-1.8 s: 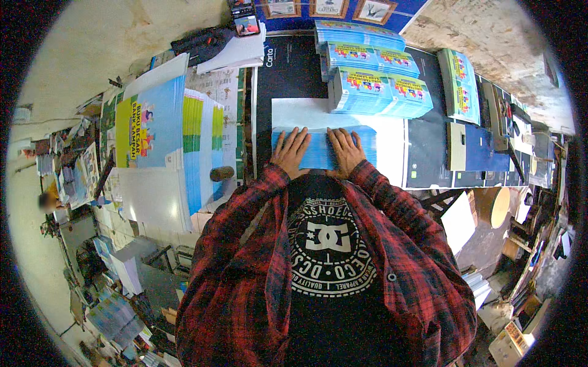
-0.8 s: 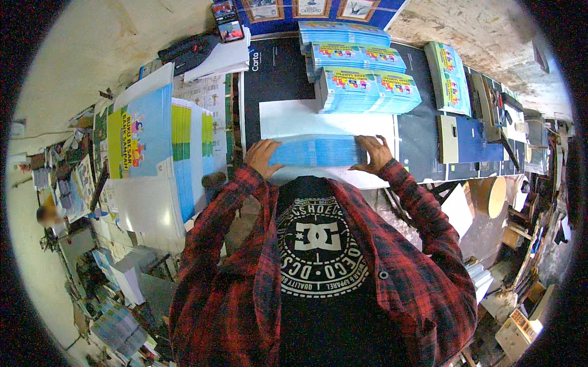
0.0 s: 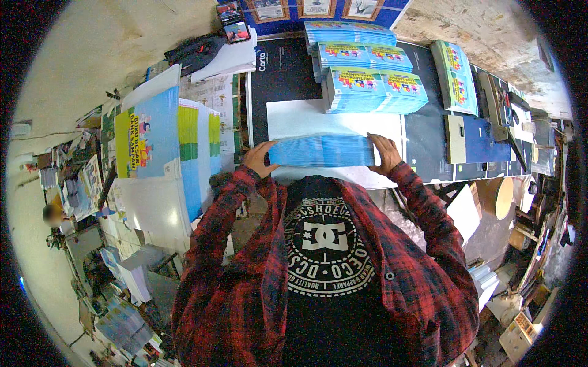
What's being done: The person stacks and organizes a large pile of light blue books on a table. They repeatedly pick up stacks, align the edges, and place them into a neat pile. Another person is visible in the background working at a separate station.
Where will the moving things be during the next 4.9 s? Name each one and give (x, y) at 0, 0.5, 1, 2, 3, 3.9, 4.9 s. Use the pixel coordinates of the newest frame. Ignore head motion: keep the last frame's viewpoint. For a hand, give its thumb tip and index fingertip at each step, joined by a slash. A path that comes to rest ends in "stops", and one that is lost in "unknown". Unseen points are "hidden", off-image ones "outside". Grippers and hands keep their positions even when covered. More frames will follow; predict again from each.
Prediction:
stack of folded light blue booklets: (322, 151) (321, 150) (324, 152) (320, 151) (321, 152) (289, 88) (292, 56)
left hand: (278, 165)/(274, 138) (288, 166)/(267, 141) (285, 165)/(271, 136) (309, 163)/(312, 138) (321, 165)/(310, 144) (284, 92)/(280, 91) (366, 146)/(373, 147)
right hand: (368, 164)/(370, 136) (354, 164)/(372, 135) (362, 172)/(375, 133) (323, 156)/(323, 136) (448, 270)/(409, 256) (492, 270)/(458, 243) (378, 235)/(376, 236)

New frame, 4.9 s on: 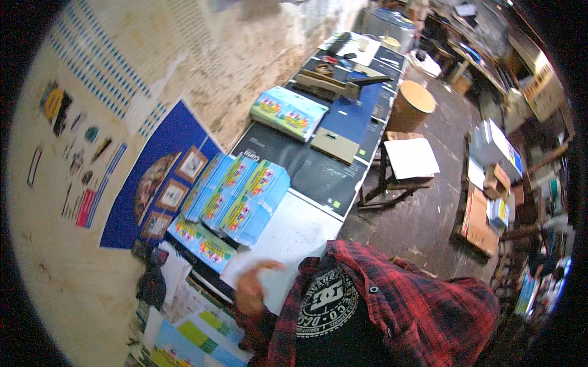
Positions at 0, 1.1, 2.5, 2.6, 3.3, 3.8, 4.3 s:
left hand: (255, 279)/(270, 264) (401, 120)/(398, 114) (275, 125)/(277, 130) (267, 123)/(271, 127) (259, 124)/(263, 133) (256, 120)/(260, 131) (288, 131)/(285, 143)
right hand: (383, 252)/(384, 252) (318, 124)/(317, 119) (282, 95)/(293, 97) (281, 96)/(293, 100) (279, 91)/(287, 97) (283, 91)/(290, 94) (302, 121)/(313, 110)

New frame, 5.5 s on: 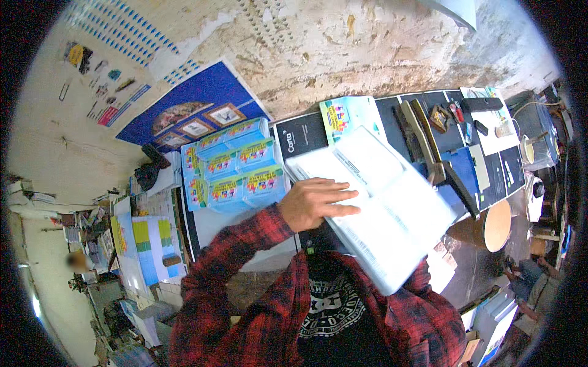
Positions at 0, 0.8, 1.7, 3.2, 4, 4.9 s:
batch of light blue illustrated booklets: (372, 204) (251, 245) (250, 237) (238, 249) (223, 248) (197, 227)
left hand: (331, 210)/(358, 207) (232, 258)/(225, 248) (244, 254)/(232, 246) (228, 243)/(234, 244) (223, 252)/(220, 249) (200, 253)/(186, 236)
right hand: (425, 181)/(394, 177) (276, 253)/(279, 241) (267, 249)/(276, 223) (211, 234)/(208, 217) (251, 231)/(252, 241) (219, 244)/(215, 225)

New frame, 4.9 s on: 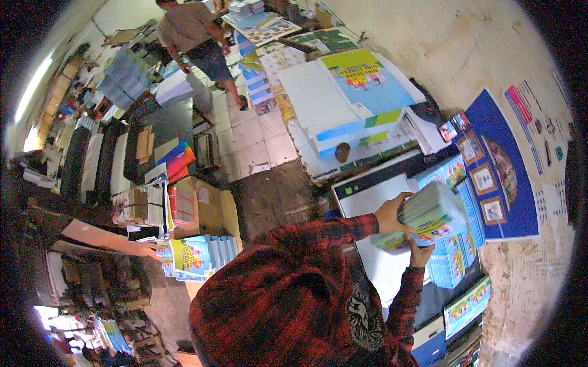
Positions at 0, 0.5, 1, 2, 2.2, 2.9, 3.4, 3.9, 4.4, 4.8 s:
batch of light blue illustrated booklets: (426, 216) (397, 238) (393, 233) (379, 224) (379, 229) (382, 220) (378, 225) (379, 226) (381, 231) (379, 237)
left hand: (412, 235)/(411, 197) (379, 250)/(398, 219) (387, 244)/(390, 218) (381, 215)/(382, 197) (382, 213)/(381, 198) (381, 211)/(382, 196) (381, 221)/(383, 202) (373, 216)/(367, 219) (385, 240)/(382, 235) (376, 232)/(371, 233)
right hand: (406, 237)/(420, 226) (386, 247)/(398, 236) (389, 253)/(397, 236) (392, 227)/(396, 221) (393, 203)/(408, 191) (377, 241)/(397, 240) (379, 246)/(395, 243) (386, 240)/(393, 234) (381, 244)/(388, 240) (385, 244)/(379, 246)

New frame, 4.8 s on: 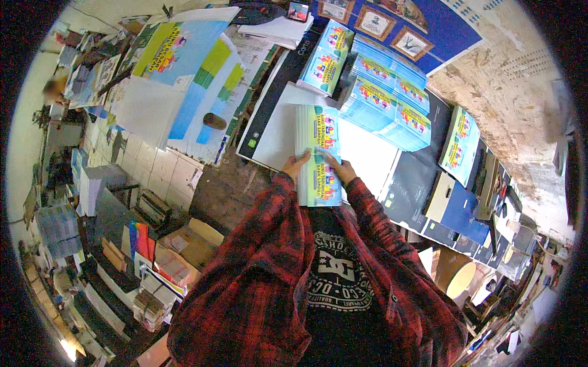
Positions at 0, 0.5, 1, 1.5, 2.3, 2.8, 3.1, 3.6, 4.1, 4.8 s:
batch of light blue illustrated booklets: (319, 154) (320, 159) (326, 161) (322, 159) (325, 159) (330, 159) (329, 159) (311, 157) (332, 159) (317, 157)
left hand: (310, 154)/(310, 156) (302, 157)/(303, 161) (320, 160)/(319, 160) (314, 160)/(316, 158) (314, 160)/(316, 159) (317, 157)/(318, 156) (315, 161)/(317, 157) (288, 153)/(293, 150) (321, 156)/(319, 155) (301, 157)/(303, 153)
right hand: (328, 157)/(328, 160) (328, 162)/(331, 161) (339, 163)/(339, 167) (350, 170)/(360, 157) (350, 168)/(371, 159) (347, 167)/(364, 158) (340, 165)/(361, 163) (339, 169)/(353, 158) (337, 163)/(360, 150) (345, 167)/(351, 156)

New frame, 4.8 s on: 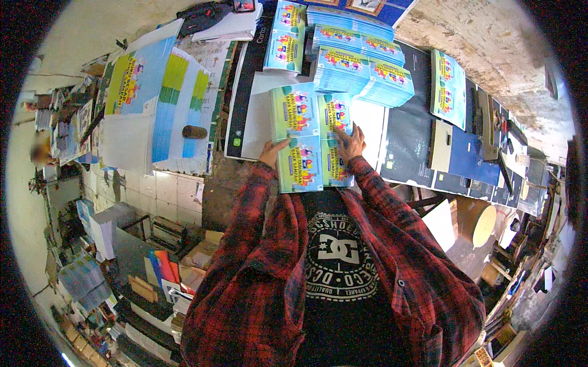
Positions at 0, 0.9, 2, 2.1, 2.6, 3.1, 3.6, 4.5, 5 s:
batch of light blue illustrated booklets: (304, 138) (303, 138) (314, 135) (315, 134) (302, 137) (318, 137) (308, 140) (307, 138) (299, 138)
left hand: (287, 142)/(289, 138) (283, 138)/(286, 137) (300, 132)/(303, 135) (299, 132)/(305, 135) (288, 141)/(290, 138) (304, 136)/(303, 142) (294, 143)/(301, 141) (293, 141)/(296, 139) (275, 141)/(283, 139)
right hand: (335, 140)/(338, 127) (329, 141)/(343, 127) (318, 142)/(322, 138) (319, 142)/(322, 139) (339, 149)/(336, 130) (325, 141)/(330, 139) (330, 141)/(337, 128) (319, 140)/(335, 117) (318, 143)/(320, 122)

